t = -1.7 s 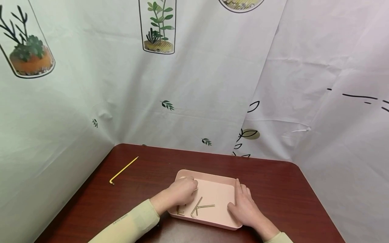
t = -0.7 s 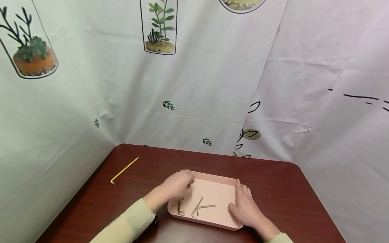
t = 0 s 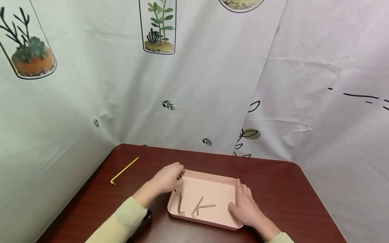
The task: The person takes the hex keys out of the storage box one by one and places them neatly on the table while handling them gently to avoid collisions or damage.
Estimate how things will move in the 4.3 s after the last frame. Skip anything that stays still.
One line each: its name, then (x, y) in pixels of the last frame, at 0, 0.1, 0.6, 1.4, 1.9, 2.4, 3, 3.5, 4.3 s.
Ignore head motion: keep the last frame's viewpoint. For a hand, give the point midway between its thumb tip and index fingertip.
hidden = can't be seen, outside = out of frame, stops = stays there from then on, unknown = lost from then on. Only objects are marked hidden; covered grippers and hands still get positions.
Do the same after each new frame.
metal hex key: (179, 179) (178, 178) (168, 176) (157, 174) (151, 173) (147, 173) (142, 172) (139, 172) (135, 171)
left hand: (177, 179) (175, 178) (164, 179) (153, 177) (148, 176) (143, 175) (138, 175) (134, 175) (129, 174)

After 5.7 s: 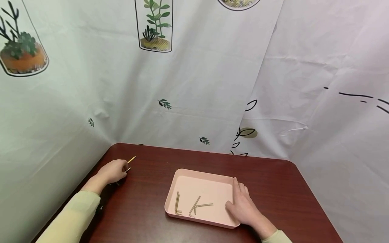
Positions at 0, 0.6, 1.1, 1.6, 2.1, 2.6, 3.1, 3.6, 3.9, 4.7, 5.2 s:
left hand: (120, 173) (118, 173) (118, 173) (118, 173) (120, 172) (128, 168) (136, 168) (147, 169) (155, 168) (168, 171) (176, 177)

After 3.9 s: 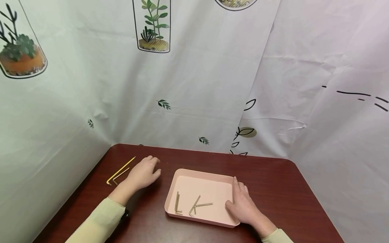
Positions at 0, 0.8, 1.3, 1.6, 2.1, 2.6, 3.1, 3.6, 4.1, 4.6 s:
left hand: (155, 168) (168, 171) (176, 176) (181, 180) (185, 185) (190, 192) (191, 198) (191, 201) (191, 203) (190, 205)

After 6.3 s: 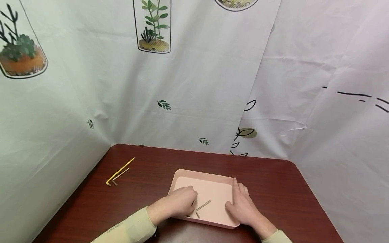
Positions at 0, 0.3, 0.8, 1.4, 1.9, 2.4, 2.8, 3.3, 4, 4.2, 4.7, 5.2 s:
metal hex key: (191, 208) (191, 208) (192, 207) (194, 204) (194, 204) (195, 203) (195, 203) (193, 198) (190, 192) (187, 189) (182, 184) (176, 181)
left hand: (187, 209) (187, 209) (188, 208) (189, 208) (190, 209) (191, 208) (190, 208) (191, 202) (188, 194) (186, 192) (181, 185) (173, 182)

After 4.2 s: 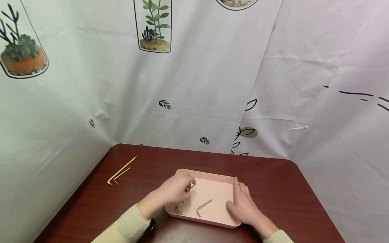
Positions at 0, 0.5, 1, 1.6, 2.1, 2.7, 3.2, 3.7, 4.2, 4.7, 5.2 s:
metal hex key: (188, 189) (183, 184) (177, 180) (167, 180) (159, 179) (150, 177) (144, 177) (139, 175) (136, 175) (133, 174) (131, 173)
left hand: (187, 191) (182, 185) (174, 182) (162, 183) (154, 182) (146, 180) (141, 179) (136, 178) (132, 177) (128, 176) (126, 175)

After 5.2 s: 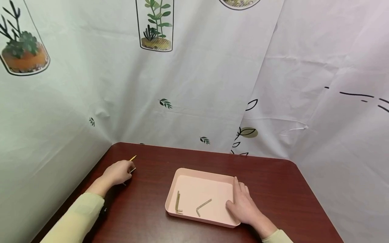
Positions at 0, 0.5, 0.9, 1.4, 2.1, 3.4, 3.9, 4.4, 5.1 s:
left hand: (126, 174) (124, 173) (124, 173) (124, 172) (123, 172) (124, 171) (130, 170) (138, 168) (150, 168)

